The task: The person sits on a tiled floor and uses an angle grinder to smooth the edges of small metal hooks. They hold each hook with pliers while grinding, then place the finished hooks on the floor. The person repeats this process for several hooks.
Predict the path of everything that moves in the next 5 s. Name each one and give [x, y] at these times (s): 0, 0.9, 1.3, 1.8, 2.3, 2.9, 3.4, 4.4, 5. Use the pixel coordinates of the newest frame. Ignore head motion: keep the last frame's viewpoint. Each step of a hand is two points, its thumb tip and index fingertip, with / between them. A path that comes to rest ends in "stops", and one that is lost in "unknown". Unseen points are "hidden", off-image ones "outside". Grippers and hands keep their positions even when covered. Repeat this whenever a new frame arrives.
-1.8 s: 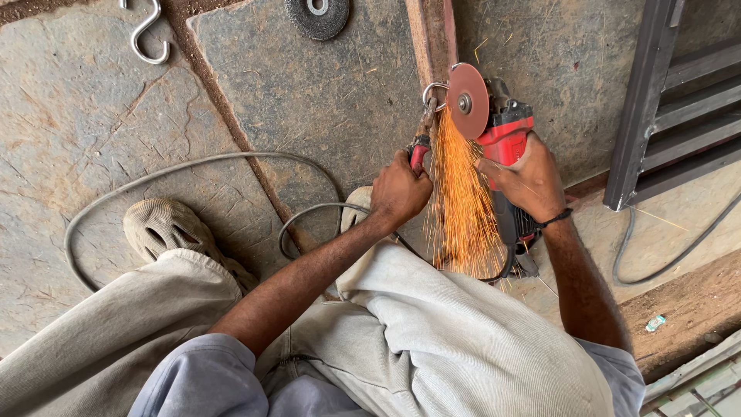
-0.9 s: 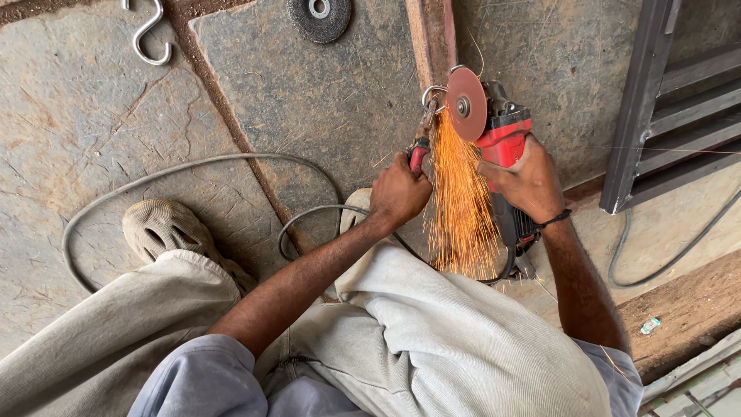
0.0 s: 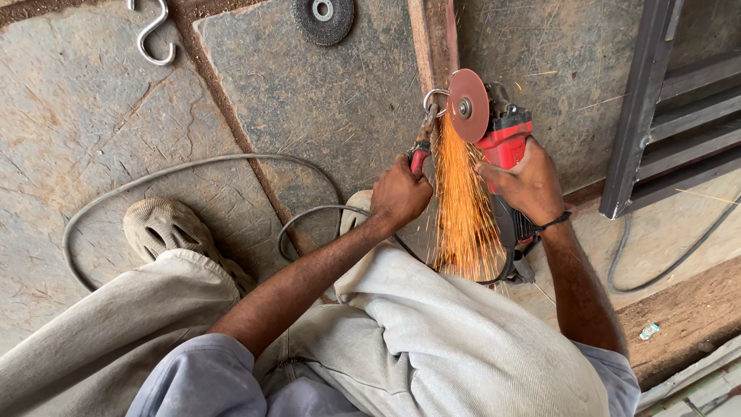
red angle grinder: [502, 153] [513, 136] [504, 152] [501, 152] [502, 149] [512, 140] [505, 134] [503, 147] [501, 132]
red-handled pliers: [423, 145] [423, 152] [425, 149] [425, 149] [425, 148] [420, 144] [382, 108] [281, 16] [278, 24]
small metal hook: [437, 98] [442, 101] [440, 99] [437, 99] [437, 100] [442, 91] [420, 49] [363, 41] [363, 41]
left hand: [418, 183]/[410, 175] [422, 186]/[410, 180] [426, 185]/[413, 180] [427, 182]/[415, 180] [425, 182]/[416, 179] [420, 179]/[407, 173] [373, 142]/[362, 128] [283, 57]/[269, 40] [293, 66]/[278, 63]
right hand: [482, 166]/[500, 148] [489, 153]/[508, 139] [484, 170]/[503, 151] [481, 169]/[499, 153] [484, 168]/[501, 150] [491, 155]/[503, 142] [485, 149]/[497, 131] [483, 158]/[495, 142] [479, 148]/[490, 131]

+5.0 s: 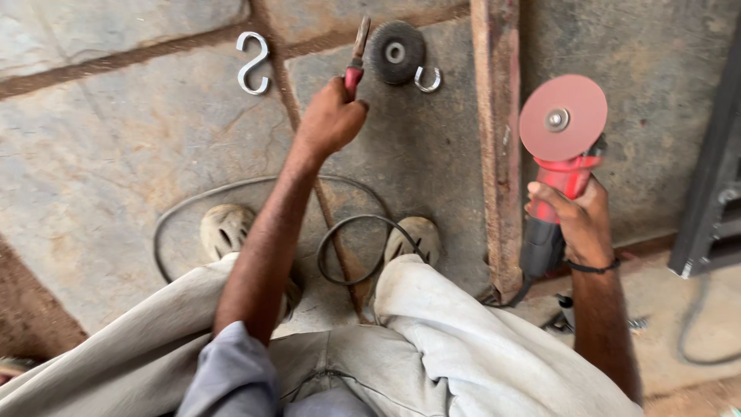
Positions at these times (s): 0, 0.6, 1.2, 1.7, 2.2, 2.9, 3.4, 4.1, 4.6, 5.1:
red angle grinder: [559, 174] [584, 140] [569, 150] [608, 159] [594, 153] [585, 165] [575, 177] stops
red-handled pliers: [355, 65] [354, 94] [354, 94] [354, 94] [367, 82] [192, 72] [172, 12] outside [311, 44] [311, 71]
metal S-hook: [254, 63] [254, 63] [254, 63] [254, 63] [254, 63] [254, 63] [254, 63] [263, 30] outside outside
left hand: [363, 100]/[350, 96] [500, 229]/[506, 195] [505, 251]/[496, 200] [470, 180]/[460, 143] [359, 95]/[342, 73] [214, 55]/[219, 64] [180, 33]/[186, 42] [183, 2]/outside [309, 87]/[330, 80] [309, 106]/[327, 98]
right hand: [535, 187]/[547, 172] [590, 134]/[566, 128] [573, 155]/[546, 139] [564, 173]/[601, 152] [564, 159]/[598, 137] [493, 117]/[507, 82] [335, 86]/[342, 45] [264, 0]/outside outside outside

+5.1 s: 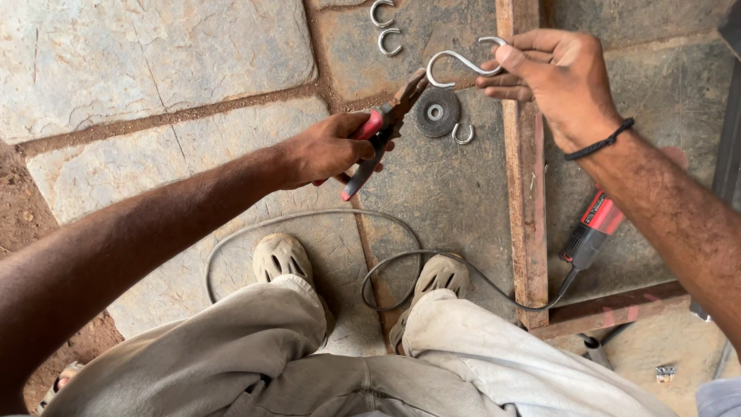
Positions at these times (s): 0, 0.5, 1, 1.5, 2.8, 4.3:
red angle grinder: [602, 215] [602, 215] [602, 215] [602, 215] [602, 215] [616, 203]
red-handled pliers: [383, 127] [388, 132] [401, 138] [403, 143] [403, 144] [530, 215]
metal S-hook: [465, 63] [464, 74] [471, 76] [469, 87] [465, 87] [599, 170]
left hand: [374, 154]/[385, 147] [382, 159]/[383, 155] [382, 170]/[383, 164] [392, 173]/[383, 168] [395, 176]/[381, 173] [537, 250]/[511, 213]
right hand: [501, 53]/[495, 51] [499, 55]/[492, 52] [505, 55]/[497, 53] [501, 66]/[494, 63] [503, 71]/[493, 66] [613, 205]/[592, 190]

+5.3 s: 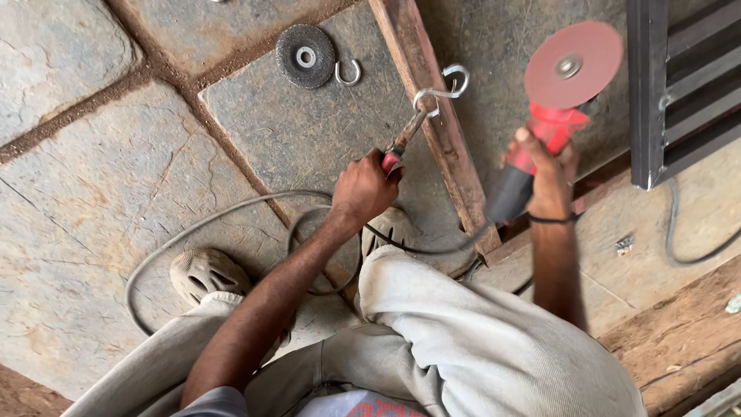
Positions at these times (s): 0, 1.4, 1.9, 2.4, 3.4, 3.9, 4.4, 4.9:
red angle grinder: [550, 122] [507, 154] stops
red-handled pliers: [398, 147] [415, 154] stops
metal S-hook: [441, 91] [435, 110] stops
left hand: [400, 169]/[384, 166] [410, 178]/[393, 182] stops
right hand: [522, 135]/[530, 130] [486, 171]/[503, 150] [487, 174]/[502, 154] stops

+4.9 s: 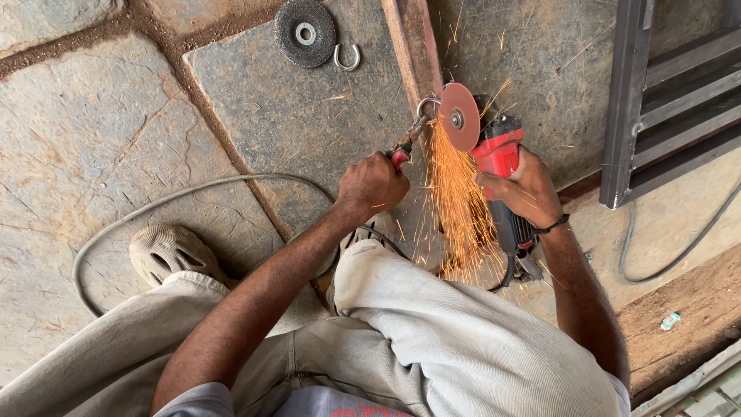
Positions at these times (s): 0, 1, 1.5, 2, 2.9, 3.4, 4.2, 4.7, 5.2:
red angle grinder: [496, 159] [497, 156] [498, 154] [498, 149] [501, 140] [500, 150] [492, 160] [505, 146] [524, 122]
red-handled pliers: [404, 147] [404, 147] [404, 146] [404, 146] [406, 159] [408, 152] [408, 162] [403, 167] [309, 111]
metal S-hook: [428, 105] [429, 104] [428, 104] [428, 105] [432, 126] [433, 102] [429, 109] [435, 198] [441, 283]
left hand: [398, 173]/[382, 176] [398, 174]/[382, 176] [397, 172]/[381, 174] [398, 171]/[381, 173] [395, 176]/[383, 180] [406, 175]/[388, 176] [409, 183]/[395, 191] [402, 188]/[393, 193] [379, 144]/[350, 99]
right hand: [479, 177]/[487, 156] [481, 174]/[491, 152] [483, 173]/[489, 153] [482, 170]/[491, 152] [485, 163]/[490, 145] [483, 171]/[492, 151] [475, 179]/[484, 158] [487, 166]/[497, 144] [506, 131]/[507, 117]

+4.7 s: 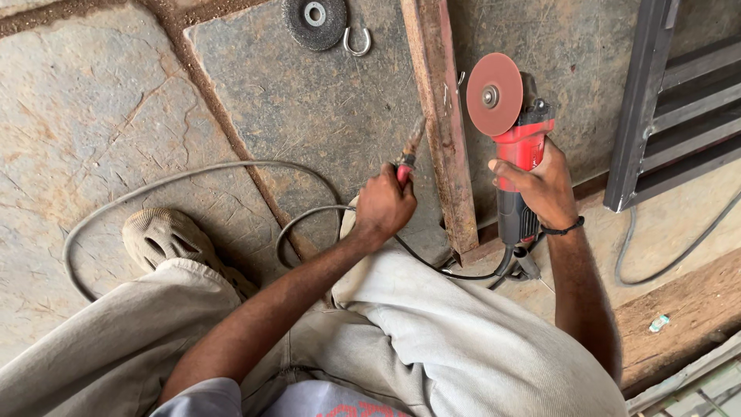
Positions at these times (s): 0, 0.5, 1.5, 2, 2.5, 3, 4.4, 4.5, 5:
red angle grinder: [516, 144] [538, 120] [549, 90] hidden hidden hidden [527, 153] stops
red-handled pliers: [408, 160] [315, 97] [319, 92] [319, 92] [319, 92] [294, 80] [320, 102] [331, 114] [372, 108]
metal S-hook: [438, 193] [439, 279] [439, 279] [439, 279] [439, 279] [411, 280] [479, 254] [481, 216] [487, 101]
left hand: [407, 181]/[396, 186] [386, 136]/[359, 87] [469, 201]/[462, 142] [388, 172]/[394, 165] [326, 126]/[324, 78] [297, 111]/[281, 35] [315, 113]/[293, 104] [321, 123]/[307, 114] [362, 129]/[361, 133]
right hand: [495, 163]/[507, 141] [518, 128]/[519, 114] [521, 107]/[501, 89] unknown

